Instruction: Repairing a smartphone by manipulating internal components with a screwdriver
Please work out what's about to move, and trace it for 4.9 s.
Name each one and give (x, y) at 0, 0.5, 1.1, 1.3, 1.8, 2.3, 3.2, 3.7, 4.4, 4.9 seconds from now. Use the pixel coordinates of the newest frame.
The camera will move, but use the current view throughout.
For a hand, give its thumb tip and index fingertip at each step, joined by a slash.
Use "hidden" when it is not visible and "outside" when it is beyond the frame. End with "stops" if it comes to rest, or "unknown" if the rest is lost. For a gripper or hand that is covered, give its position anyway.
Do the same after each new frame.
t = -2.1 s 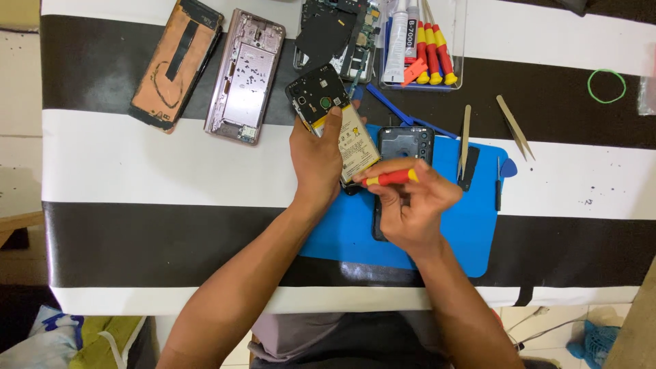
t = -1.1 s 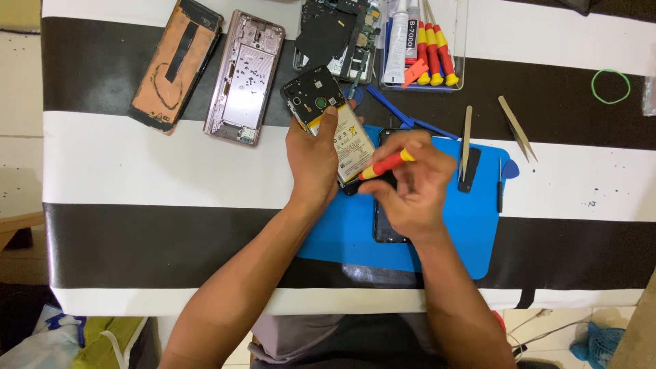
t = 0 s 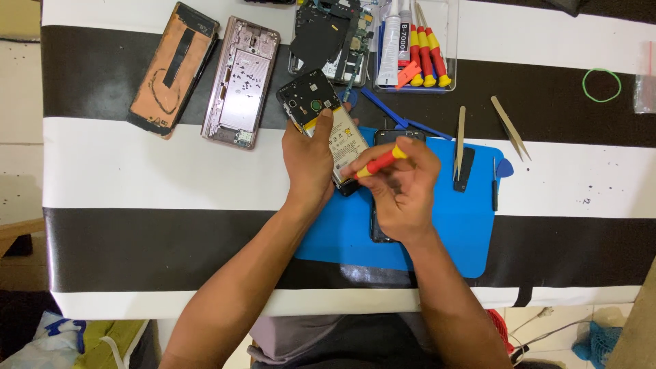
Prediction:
opened smartphone with white and yellow battery: (326, 132) (326, 132) (329, 132) (327, 134) (331, 134) (325, 130) (444, 245) (300, 128) (341, 117) (336, 118)
red and yellow screwdriver: (377, 164) (386, 154) (384, 160) (380, 158) (367, 150) (376, 151) (372, 159) (417, 164) (442, 194) (419, 162)
left hand: (329, 109)/(324, 102) (331, 109)/(326, 101) (331, 109)/(324, 101) (331, 110)/(324, 101) (334, 112)/(330, 102) (330, 107)/(324, 99) (460, 257)/(463, 252) (309, 132)/(290, 94) (341, 112)/(354, 76) (332, 103)/(363, 87)
right hand: (361, 177)/(403, 133) (363, 173)/(419, 117) (363, 177)/(422, 126) (360, 175)/(411, 123) (354, 172)/(389, 111) (355, 171)/(406, 115) (386, 147)/(374, 131) (408, 174)/(429, 124) (438, 196)/(453, 175) (417, 171)/(440, 129)

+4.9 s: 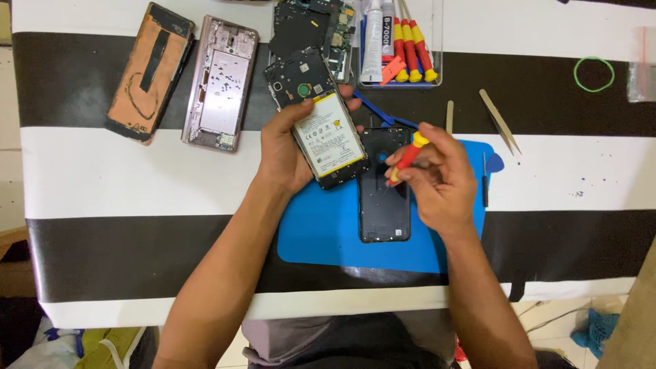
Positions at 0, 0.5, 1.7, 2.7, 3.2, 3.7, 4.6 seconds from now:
opened smartphone with white and yellow battery: (318, 118) (320, 115) (316, 131) (312, 129) (314, 130) (314, 128) (303, 125)
red and yellow screwdriver: (405, 161) (395, 168) (418, 168) (413, 170) (418, 172) (415, 172) (377, 174)
left hand: (313, 103)/(345, 85) (315, 107)/(349, 84) (345, 152)/(320, 88) (341, 153)/(317, 91) (341, 154)/(317, 90) (341, 154)/(316, 88) (329, 152)/(312, 90)
right hand: (403, 171)/(425, 127) (393, 176)/(407, 135) (428, 164)/(467, 143) (416, 167)/(464, 150) (418, 170)/(474, 157) (415, 171)/(471, 156) (355, 188)/(389, 171)

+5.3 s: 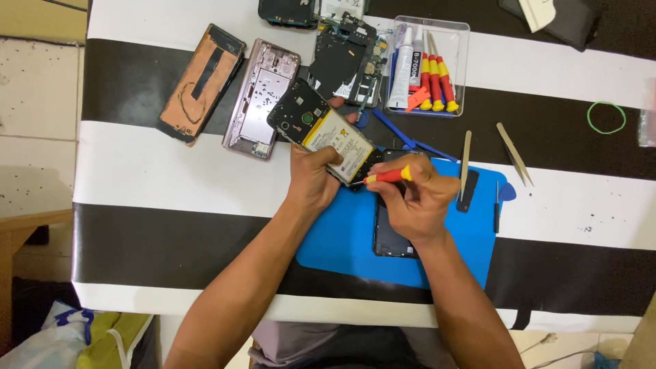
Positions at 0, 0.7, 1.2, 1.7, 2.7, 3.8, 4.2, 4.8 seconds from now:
red and yellow screwdriver: (385, 177) (392, 175) (394, 179) (394, 174) (394, 176) (396, 173) stops
right hand: (374, 183)/(407, 159) (383, 182)/(419, 154) (374, 193)/(426, 159) (388, 189)/(430, 159) (394, 182)/(437, 154) (395, 179)/(432, 159) (393, 182)/(437, 161) (393, 181)/(439, 149)

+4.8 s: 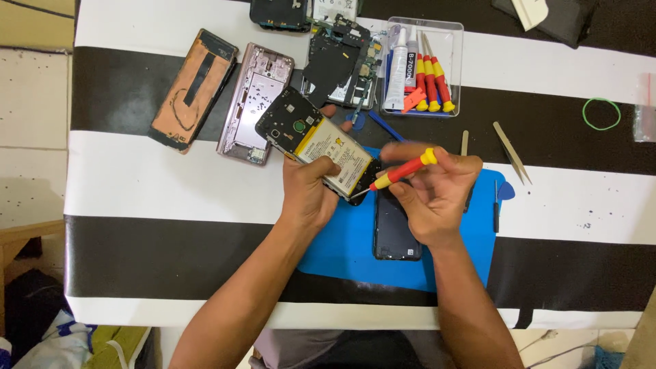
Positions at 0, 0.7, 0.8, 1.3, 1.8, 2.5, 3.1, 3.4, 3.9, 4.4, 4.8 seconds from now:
opened smartphone with white and yellow battery: (317, 146) (312, 140) (311, 140) (431, 235) (430, 246) (321, 139) (341, 235) (444, 259) (443, 256) (323, 145) (335, 139)
red and yellow screwdriver: (398, 173) (396, 175) (397, 175) (387, 163) (374, 173) (434, 198) (395, 200) (384, 176) (389, 166) (397, 202) (408, 192)
left hand: (342, 169)/(315, 110) (340, 165)/(307, 106) (339, 164)/(306, 104) (460, 242)/(486, 265) (469, 274)/(487, 296) (350, 166)/(331, 107) (369, 181)/(374, 150) (482, 288)/(497, 314) (463, 264)/(465, 270) (360, 173)/(321, 105) (379, 186)/(354, 110)
right hand: (392, 185)/(438, 152) (389, 186)/(436, 156) (395, 184)/(447, 149) (418, 172)/(410, 181) (388, 178)/(359, 174) (421, 181)/(395, 171) (390, 180)/(369, 172) (391, 169)/(374, 175) (383, 178)/(366, 169) (387, 180)/(377, 178) (386, 188)/(386, 190)

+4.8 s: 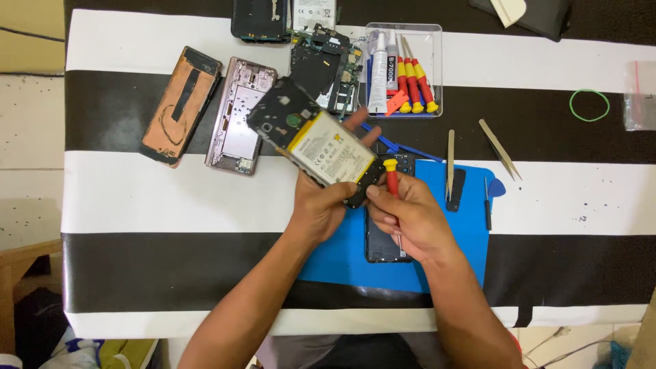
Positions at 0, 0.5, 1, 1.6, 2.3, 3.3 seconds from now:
opened smartphone with white and yellow battery: (316, 142) (315, 144) (319, 148) (318, 148) (319, 147) (332, 144)
red and yellow screwdriver: (393, 191) (420, 193) (390, 199) (386, 201) (379, 206) (366, 222)
left hand: (360, 186)/(331, 113) (325, 158)/(336, 126) (330, 159)/(345, 145) (328, 157)/(343, 142) (327, 156)/(346, 144) (338, 150)/(353, 154)
right hand: (370, 188)/(371, 190) (435, 184)/(413, 177) (400, 203)/(440, 166) (398, 201)/(437, 180) (388, 214)/(428, 191) (379, 221)/(357, 209)

